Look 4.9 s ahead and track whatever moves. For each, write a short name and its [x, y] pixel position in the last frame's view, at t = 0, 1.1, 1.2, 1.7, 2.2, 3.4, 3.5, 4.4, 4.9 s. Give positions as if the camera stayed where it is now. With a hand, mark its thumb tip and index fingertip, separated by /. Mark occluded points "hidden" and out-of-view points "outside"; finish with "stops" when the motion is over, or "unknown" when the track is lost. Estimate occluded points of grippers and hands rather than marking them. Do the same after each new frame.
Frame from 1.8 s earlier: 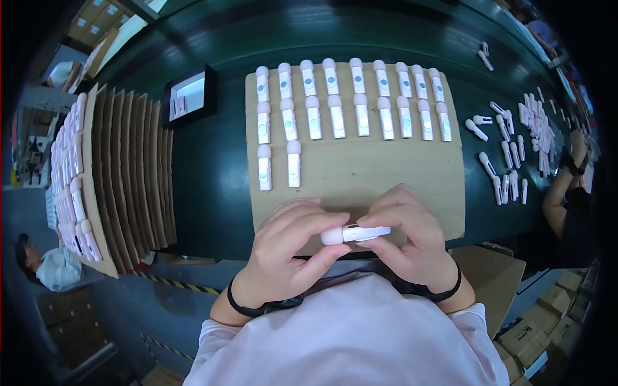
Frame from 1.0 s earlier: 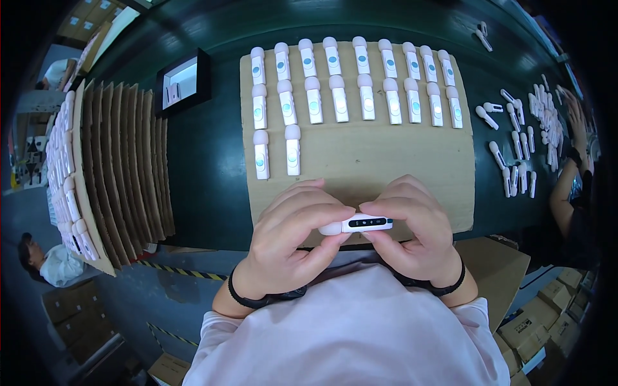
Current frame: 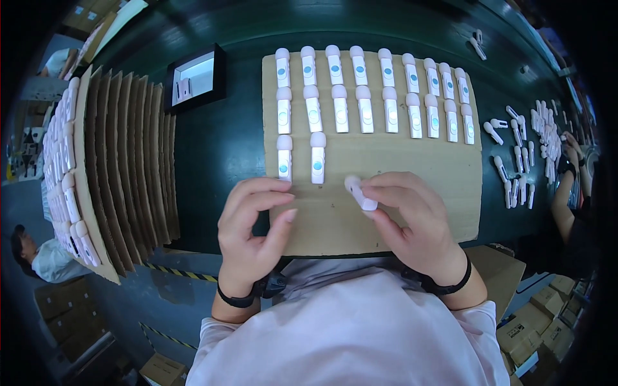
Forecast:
small pale pink microphone: [360, 193] [347, 159] stops
small pale pink microphone: [478, 49] [478, 49] [478, 49] [443, 22] [454, 23] [340, 234] [342, 232] [346, 233] [347, 235]
small pale pink microphone: [479, 37] [479, 37] [479, 37] [454, 17] [459, 18] [420, 229] [416, 232] [419, 224] [419, 225]
left hand: [292, 213]/[288, 199] [256, 182]/[254, 175] [252, 179]/[251, 173] [214, 178]/[216, 174] [226, 186]/[228, 181] [335, 242]/[330, 225] [338, 242]/[334, 224] [343, 242]/[344, 222] [343, 244]/[344, 224]
right hand: [372, 213]/[369, 198] [494, 117]/[492, 94] [493, 87]/[491, 70] [443, 37]/[445, 33] [454, 35]/[455, 33] [416, 233]/[417, 217] [412, 236]/[412, 221] [398, 234]/[405, 212] [398, 234]/[406, 216]

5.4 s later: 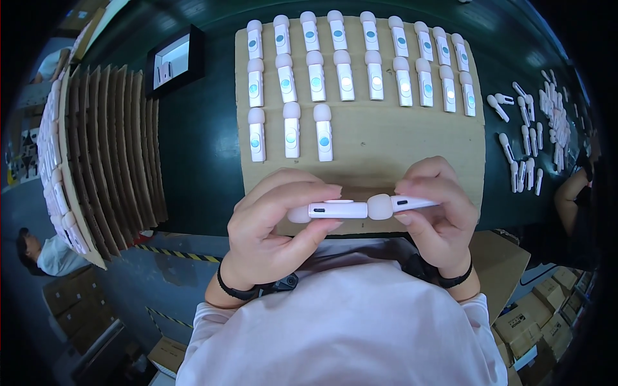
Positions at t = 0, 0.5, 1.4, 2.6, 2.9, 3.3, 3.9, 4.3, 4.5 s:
small pale pink microphone: [328, 210] [345, 205] [368, 214] [355, 129] [353, 126] [353, 114] [354, 129] stops
small pale pink microphone: [403, 205] [400, 210] [389, 219] [387, 142] [385, 134] [385, 128] stops
small pale pink microphone: [509, 20] [509, 20] [509, 20] [509, 20] [509, 20] [509, 20] [509, 20] outside outside
left hand: [328, 218]/[330, 196] [338, 216]/[343, 184] [365, 216]/[373, 197] [344, 185]/[355, 168] [348, 179]/[354, 162] [347, 168]/[357, 150] [205, 145]/[200, 136] [189, 168]/[187, 164] [192, 170]/[191, 165]
right hand: [389, 217]/[395, 194] [396, 216]/[401, 180] [378, 221]/[385, 207] [403, 182]/[399, 169] [397, 175]/[393, 162] [405, 159]/[400, 142] outside outside outside

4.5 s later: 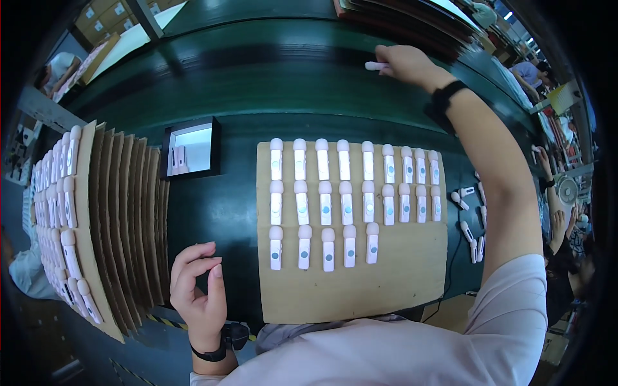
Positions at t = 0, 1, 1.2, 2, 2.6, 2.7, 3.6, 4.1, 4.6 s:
small pale pink microphone: [378, 67] [372, 310] [367, 311] [365, 311] [373, 310] [373, 310] [392, 247] [392, 242] [392, 242]
left hand: [215, 265]/[216, 262] [358, 318]/[361, 300] [357, 320]/[359, 300] [351, 313]/[356, 302] [355, 309]/[360, 295] [355, 309]/[361, 295] [231, 263]/[230, 253] [219, 248]/[220, 240] [227, 255]/[227, 247]
right hand: [386, 73]/[384, 64] [371, 313]/[374, 299] [370, 314]/[373, 302] [370, 309]/[371, 298] [372, 312]/[375, 304] [372, 312]/[375, 304] [392, 266]/[393, 257] [452, 227]/[453, 210] [399, 102]/[397, 93]

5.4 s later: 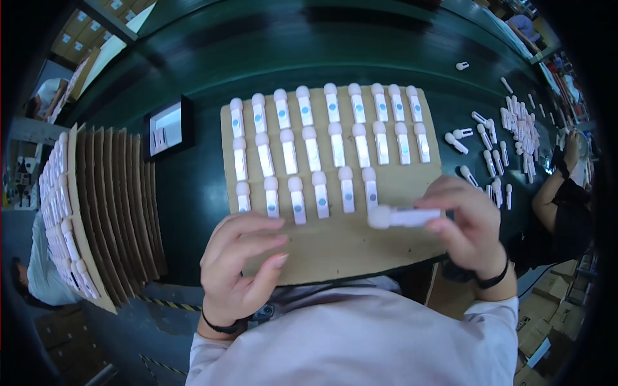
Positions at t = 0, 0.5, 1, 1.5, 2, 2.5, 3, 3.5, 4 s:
small pale pink microphone: [406, 217] [349, 273] [342, 275] [341, 268] [372, 247] [394, 202] [393, 187] stops
small pale pink microphone: [463, 66] [463, 66] [463, 66] [463, 66] [463, 66] [463, 66] [463, 66] [463, 66] [435, 23]
left hand: [283, 252]/[275, 236] [341, 276]/[340, 252] [333, 274]/[337, 259] [336, 272]/[335, 254] [326, 261]/[325, 248] [242, 235]/[239, 231] [209, 220]/[209, 217] [202, 218]/[203, 217] [218, 236]/[219, 238]
right hand: [425, 220]/[420, 200] [366, 274]/[369, 253] [360, 274]/[363, 255] [361, 267]/[364, 255] [383, 251]/[381, 240] [398, 224]/[398, 216] [420, 209]/[418, 193] [423, 67]/[418, 53] [408, 49]/[404, 41]

